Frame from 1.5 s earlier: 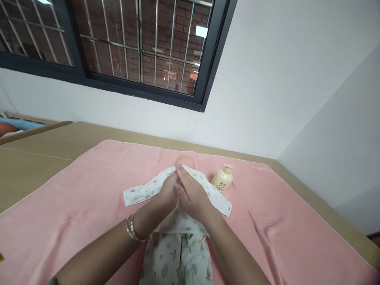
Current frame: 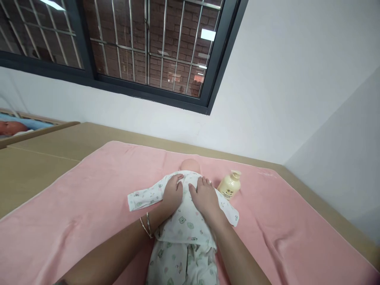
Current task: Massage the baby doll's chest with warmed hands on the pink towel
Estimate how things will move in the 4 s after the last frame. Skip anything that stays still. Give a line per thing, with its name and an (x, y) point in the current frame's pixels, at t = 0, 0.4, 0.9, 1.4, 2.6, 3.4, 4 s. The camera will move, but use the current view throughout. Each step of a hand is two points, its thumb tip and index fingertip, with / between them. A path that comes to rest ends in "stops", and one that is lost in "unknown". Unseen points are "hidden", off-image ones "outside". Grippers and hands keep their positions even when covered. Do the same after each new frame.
left hand: (180, 182)/(184, 175) (180, 182)/(185, 176) (186, 184)/(185, 176) (188, 188)/(188, 184) (188, 187)/(185, 180) (189, 197)/(189, 186) (185, 182)/(184, 175)
right hand: (191, 184)/(198, 176) (188, 187)/(184, 177) (193, 184)/(197, 179) (196, 181)/(197, 178) (193, 184)/(193, 178) (198, 181)/(197, 181) (191, 186)/(195, 179)

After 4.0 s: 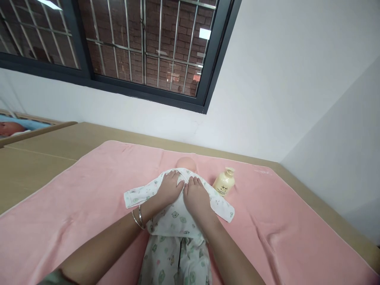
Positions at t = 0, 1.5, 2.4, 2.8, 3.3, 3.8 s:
left hand: (181, 179)/(180, 173) (181, 180)/(181, 173) (179, 182)/(182, 174) (178, 181)/(182, 175) (198, 168)/(208, 167) (206, 158)/(217, 162)
right hand: (186, 183)/(191, 176) (188, 184)/(189, 178) (190, 180)/(187, 169) (186, 183)/(182, 175) (234, 169)/(226, 158) (229, 170)/(226, 162)

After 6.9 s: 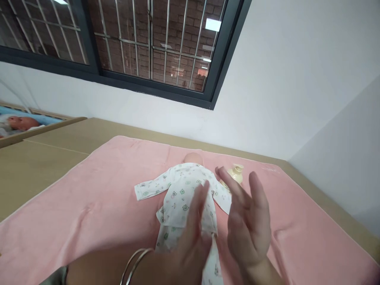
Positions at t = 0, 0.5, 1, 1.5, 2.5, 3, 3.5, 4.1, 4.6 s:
left hand: (213, 219)/(206, 184) (183, 174)/(189, 168) (183, 176)/(189, 170) (185, 176)/(189, 168) (191, 180)/(193, 174) (193, 181)/(193, 174) (194, 180)/(193, 173) (191, 176)/(189, 172) (191, 178)/(189, 172)
right hand: (234, 212)/(255, 177) (195, 185)/(186, 175) (191, 186)/(186, 176) (189, 187)/(186, 173) (198, 176)/(198, 170) (198, 177)/(199, 169) (197, 177)/(198, 170) (197, 178)/(195, 177) (197, 177)/(199, 169)

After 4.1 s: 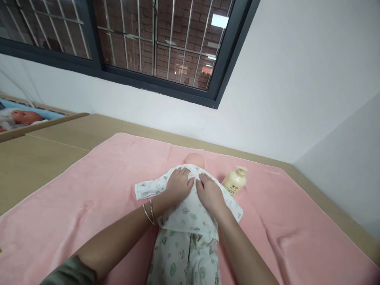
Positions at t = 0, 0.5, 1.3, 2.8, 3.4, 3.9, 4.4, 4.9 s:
right hand: (199, 179)/(196, 178) (199, 178)/(200, 170) (200, 178)/(202, 171) (196, 183)/(200, 175) (198, 183)/(198, 177) (198, 180)/(200, 170) stops

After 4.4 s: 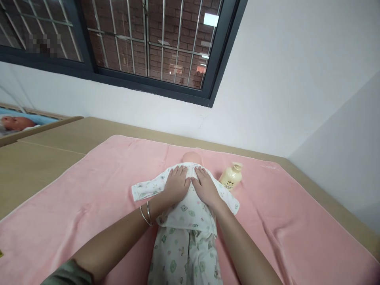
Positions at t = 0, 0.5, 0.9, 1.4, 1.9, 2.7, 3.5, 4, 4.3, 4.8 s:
left hand: (187, 177)/(186, 168) (188, 177)/(186, 171) (190, 183)/(187, 173) (188, 176)/(186, 169) (186, 173)/(186, 169) (174, 171)/(179, 169) (179, 168)/(183, 166) (183, 167)/(186, 165) stops
right hand: (193, 177)/(195, 167) (195, 178)/(196, 170) (196, 177)/(196, 169) (194, 179)/(194, 172) (196, 175)/(196, 167) (187, 182)/(187, 171) (179, 189)/(182, 174) (179, 221)/(181, 180) (189, 220)/(186, 216) (199, 226)/(204, 231)

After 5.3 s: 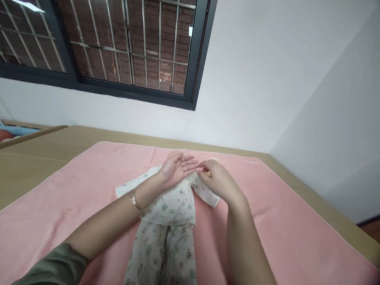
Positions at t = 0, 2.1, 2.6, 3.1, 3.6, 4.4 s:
left hand: (184, 152)/(193, 156) (182, 223)/(180, 173) unknown
right hand: (200, 170)/(196, 167) (170, 222)/(157, 178) unknown

